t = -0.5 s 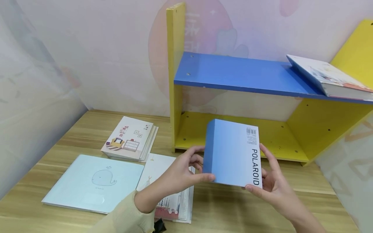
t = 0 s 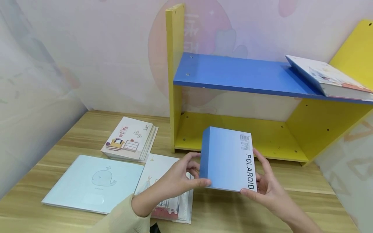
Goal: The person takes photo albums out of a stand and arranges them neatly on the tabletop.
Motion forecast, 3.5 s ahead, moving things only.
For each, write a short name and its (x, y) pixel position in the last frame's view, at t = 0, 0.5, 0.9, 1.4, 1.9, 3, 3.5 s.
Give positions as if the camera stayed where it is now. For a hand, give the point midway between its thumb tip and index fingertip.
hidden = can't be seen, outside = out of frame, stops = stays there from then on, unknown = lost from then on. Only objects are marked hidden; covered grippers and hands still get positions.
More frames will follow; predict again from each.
blue Polaroid photo album: (228, 159) (226, 166) (225, 170) (222, 177) (221, 179) (219, 183) (218, 186)
left hand: (201, 167) (200, 173) (199, 177) (197, 182) (197, 186) (195, 190) (194, 196)
right hand: (243, 168) (240, 174) (238, 177) (236, 182) (234, 185) (232, 186) (232, 188)

